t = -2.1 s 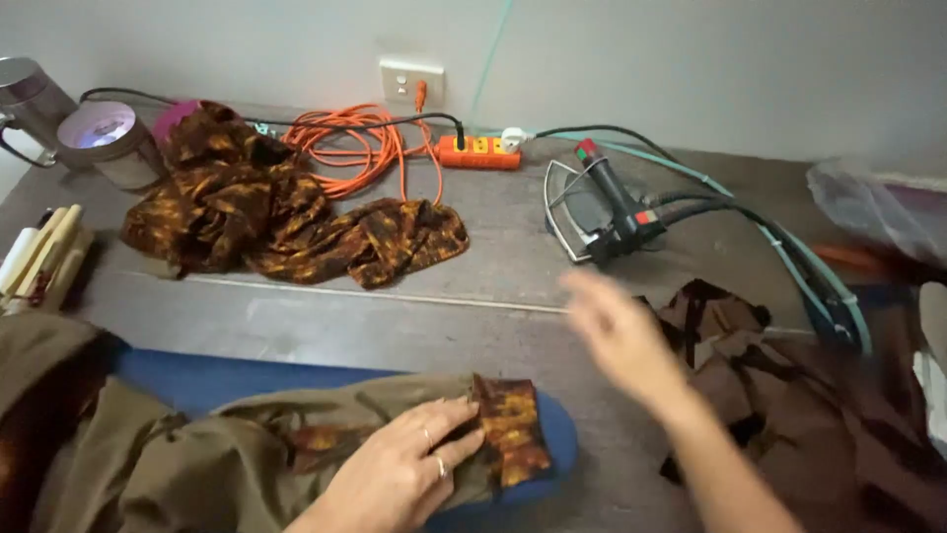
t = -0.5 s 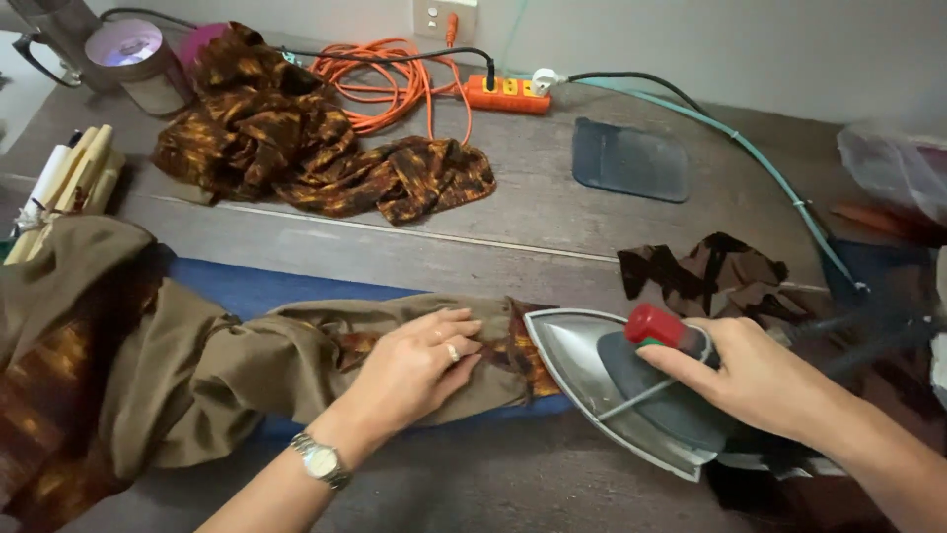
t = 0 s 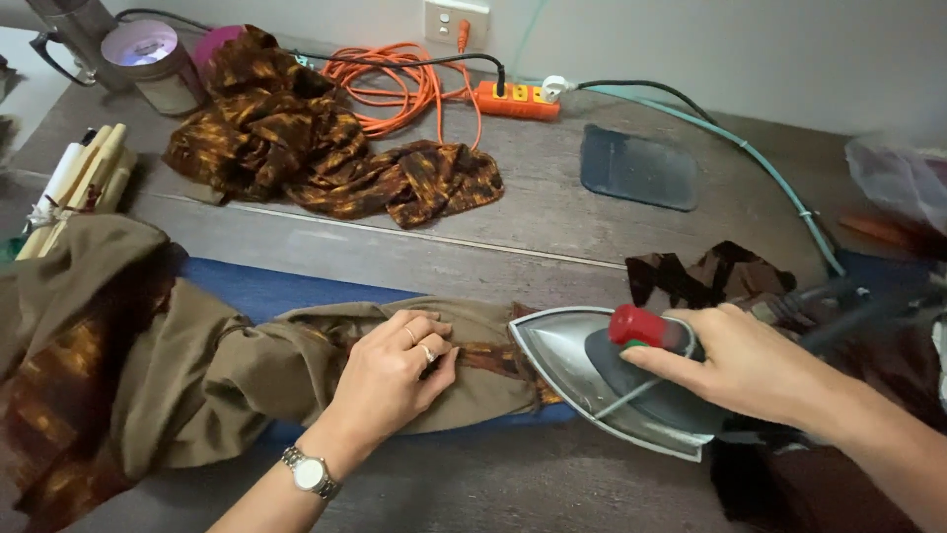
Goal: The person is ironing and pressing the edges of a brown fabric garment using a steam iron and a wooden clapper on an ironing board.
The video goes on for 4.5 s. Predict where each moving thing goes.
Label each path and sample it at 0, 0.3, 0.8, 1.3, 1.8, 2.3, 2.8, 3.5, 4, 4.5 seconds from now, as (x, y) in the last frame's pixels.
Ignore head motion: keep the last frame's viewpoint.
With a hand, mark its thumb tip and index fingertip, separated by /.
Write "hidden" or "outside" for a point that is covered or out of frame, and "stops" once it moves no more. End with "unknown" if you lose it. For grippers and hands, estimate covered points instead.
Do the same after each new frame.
steam iron with red knob: (627, 376) (586, 334) (601, 404) (613, 290) (635, 196) (620, 196) stops
olive-brown garment with patterned trim: (200, 363) (199, 363) (188, 371) (186, 372) (195, 365) (206, 364) (185, 382) (165, 386) (175, 391) (198, 385)
left hand: (458, 348)/(445, 350) (430, 336)/(412, 359) (422, 339)/(394, 361) (422, 341)/(390, 370) (428, 341)/(399, 358) (425, 345)/(401, 361) (408, 372)/(399, 364) (337, 366)/(336, 360) (348, 327)/(340, 314) (431, 392)/(438, 366)
right hand: (626, 358)/(661, 378) (582, 304)/(630, 321) (597, 412)/(637, 406) (599, 229)/(660, 252) (624, 150)/(655, 171) (621, 148)/(651, 165) (575, 347)/(571, 356) (564, 348)/(571, 345) (579, 350)/(582, 336) (571, 366)/(567, 337)

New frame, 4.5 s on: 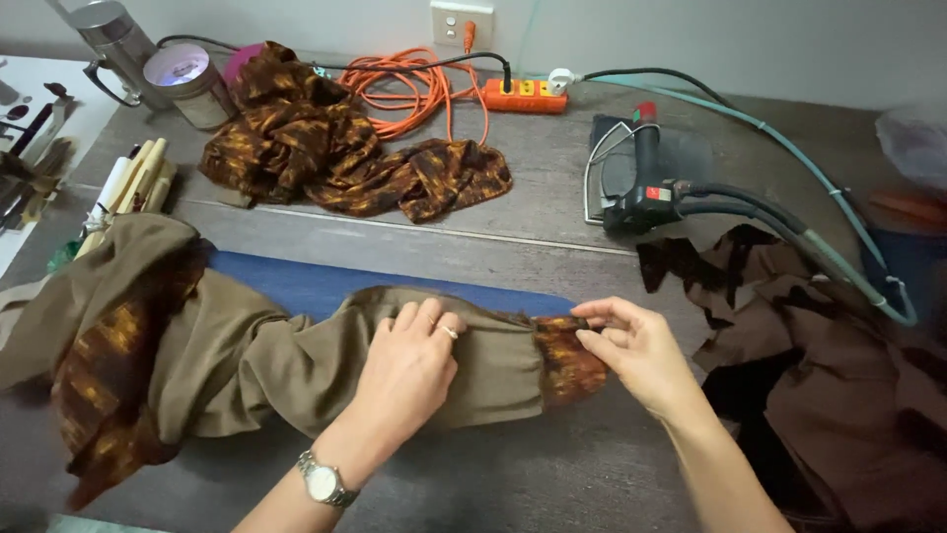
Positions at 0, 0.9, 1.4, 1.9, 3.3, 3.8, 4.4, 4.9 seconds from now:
steam iron with red knob: (632, 173) (632, 173) (632, 173) (632, 173) (675, 295) (609, 341) (587, 311) (656, 283)
left hand: (447, 361)/(452, 337) (491, 364)/(504, 309) (471, 373)/(501, 363) (507, 370)/(538, 327) (498, 356)/(506, 315) (421, 363)/(425, 321) (426, 358)/(426, 322) (427, 354)/(426, 328)
right hand: (580, 334)/(575, 307) (534, 364)/(528, 300) (538, 364)/(532, 297) (538, 366)/(536, 297) (696, 263)/(713, 294) (607, 361)/(632, 350) (587, 325)/(636, 317) (663, 251)/(716, 268)

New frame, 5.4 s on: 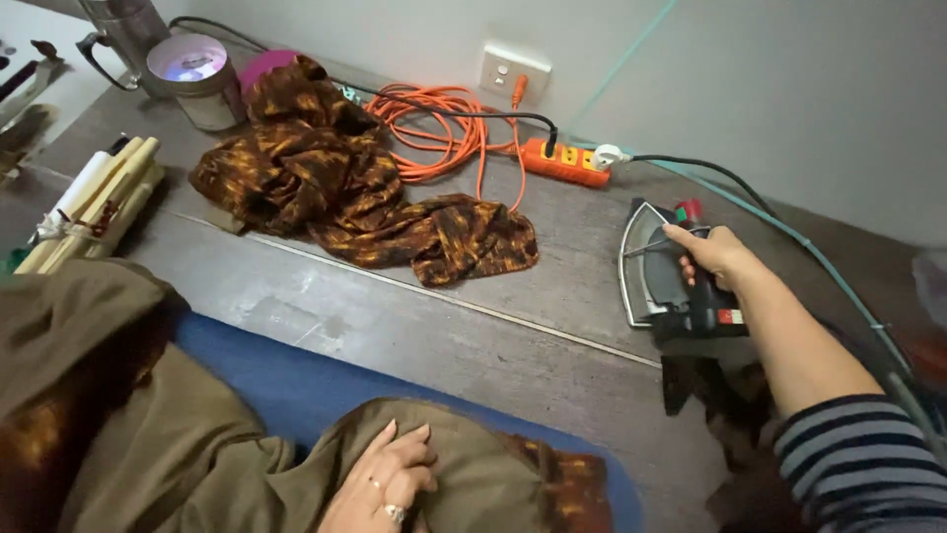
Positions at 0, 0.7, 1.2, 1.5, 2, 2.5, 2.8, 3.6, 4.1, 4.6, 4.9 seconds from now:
steam iron with red knob: (678, 274) (680, 295) stops
olive-brown garment with patterned trim: (200, 452) (202, 499) (192, 481) (183, 493) outside (195, 484) (203, 489) (197, 499) (199, 505) (193, 499) (215, 502)
left hand: (407, 479)/(432, 490) (419, 525)/(425, 491) (365, 519)/(354, 491) (361, 515)/(344, 514) outside/(296, 524) (380, 430)/(384, 409) (502, 529)/(515, 455) outside/(559, 485) outside/(539, 468) outside/(550, 485) outside/(555, 489)
right hand: (663, 226)/(691, 248) (647, 446)/(631, 456) (598, 488)/(597, 506) (588, 502)/(598, 514) (667, 532)/(685, 532) (639, 468)/(634, 445) (549, 529)/(553, 449) outside outside/(539, 466) outside/(539, 461) (563, 531)/(597, 435)

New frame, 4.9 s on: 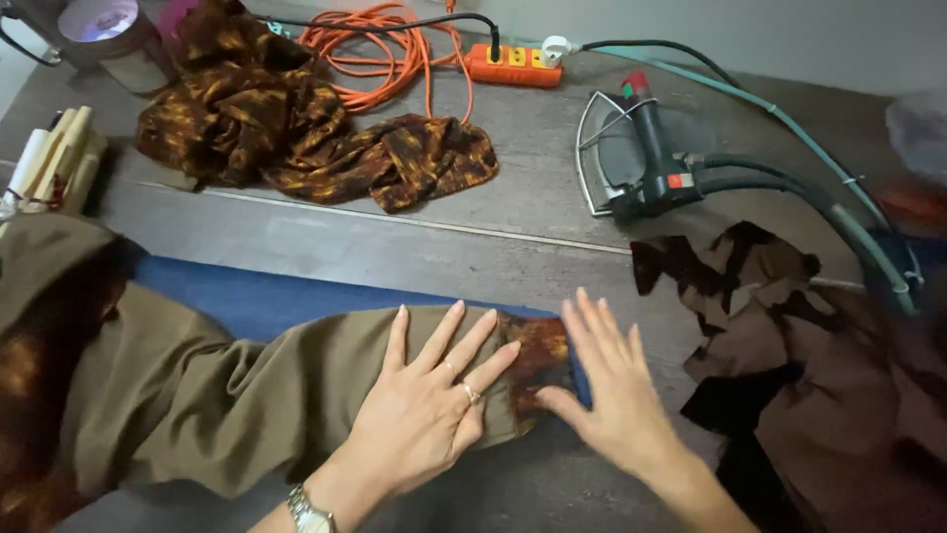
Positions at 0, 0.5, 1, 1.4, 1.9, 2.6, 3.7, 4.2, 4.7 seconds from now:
steam iron with red knob: (630, 154) (638, 151) (645, 194) (589, 368) (571, 382) (645, 158) (632, 149) stops
olive-brown garment with patterned trim: (200, 388) (224, 358) (197, 370) (168, 371) (168, 372) (190, 355) (176, 385) (134, 393) (158, 390)
left hand: (479, 403)/(521, 345) (486, 415)/(531, 337) (487, 403)/(479, 344) (393, 377)/(395, 344) (372, 359)/(388, 330) (396, 380)/(398, 337) (360, 400)/(338, 367) (308, 400)/(296, 401) (328, 327)/(318, 320)
right hand: (538, 387)/(564, 303) (635, 124)/(642, 142) (633, 132)/(661, 183) (604, 360)/(611, 367) (570, 417)/(635, 406) (626, 101)/(649, 132) (556, 360)/(571, 372) (592, 349)/(597, 358) (567, 323)/(575, 315)

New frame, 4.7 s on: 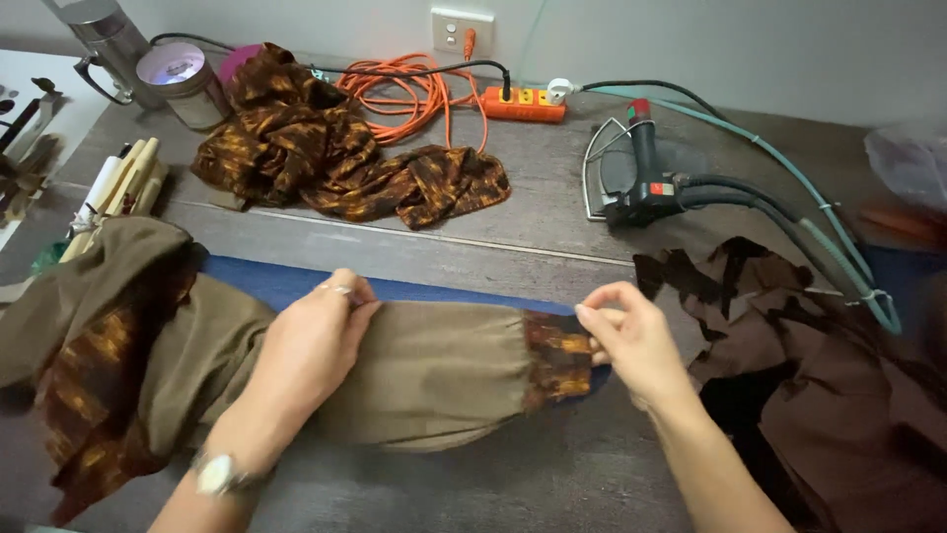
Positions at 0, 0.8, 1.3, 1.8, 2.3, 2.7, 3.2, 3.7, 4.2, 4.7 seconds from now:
steam iron with red knob: (630, 172) (630, 172) (630, 172) (635, 176) (638, 250) (598, 369) (607, 358) (656, 177) (645, 163) (630, 165)
olive-brown garment with patterned trim: (229, 355) (250, 346) (267, 343) (255, 333) (246, 349) (232, 354) (229, 351) (215, 325) (203, 340) (187, 373)
left hand: (370, 310)/(362, 303) (492, 372)/(544, 331) (491, 379)/(532, 346) (522, 422)/(538, 341) (458, 356)/(468, 321) (433, 352)/(439, 337) (420, 336)/(429, 332) (463, 347)/(439, 353) (437, 355)/(434, 337) (387, 366)/(388, 339)
right hand: (578, 311)/(585, 305) (521, 380)/(538, 303) (645, 238)/(648, 206) (631, 118)/(636, 143) (646, 196)/(717, 261) (592, 384)/(628, 381) (603, 345)/(636, 349) (629, 120)/(656, 152) (637, 128)/(650, 127) (508, 333)/(514, 328)

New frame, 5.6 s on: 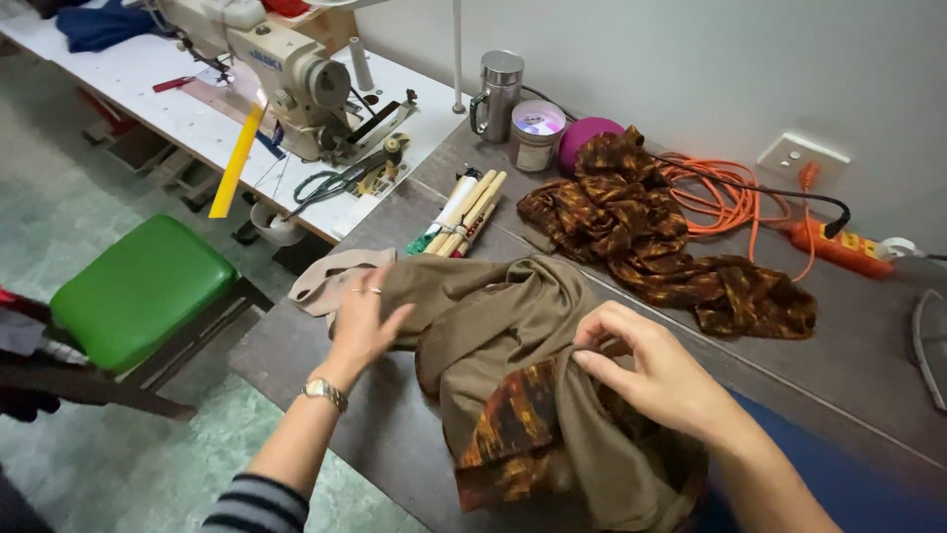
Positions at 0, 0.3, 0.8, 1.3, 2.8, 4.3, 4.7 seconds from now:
olive-brown garment with patterned trim: (533, 370) (529, 372) (600, 407) (620, 460) (607, 394) (606, 377) (609, 471)
blue padded sleeve ironing board: (799, 474) (799, 474) (799, 474) (799, 474) (799, 474) (698, 430) (781, 409)
left hand: (412, 306)/(391, 262) (462, 293)/(459, 282) (804, 458)/(842, 431) (570, 426)/(572, 356) (507, 222)/(472, 210) (598, 269)/(574, 273) (645, 355)/(612, 361)
right hand: (579, 353)/(580, 354) (603, 305)/(591, 298) (634, 349)/(596, 334) (782, 414)/(759, 422) (838, 420)/(850, 458) (781, 489)/(771, 476) (881, 446)/(847, 431)

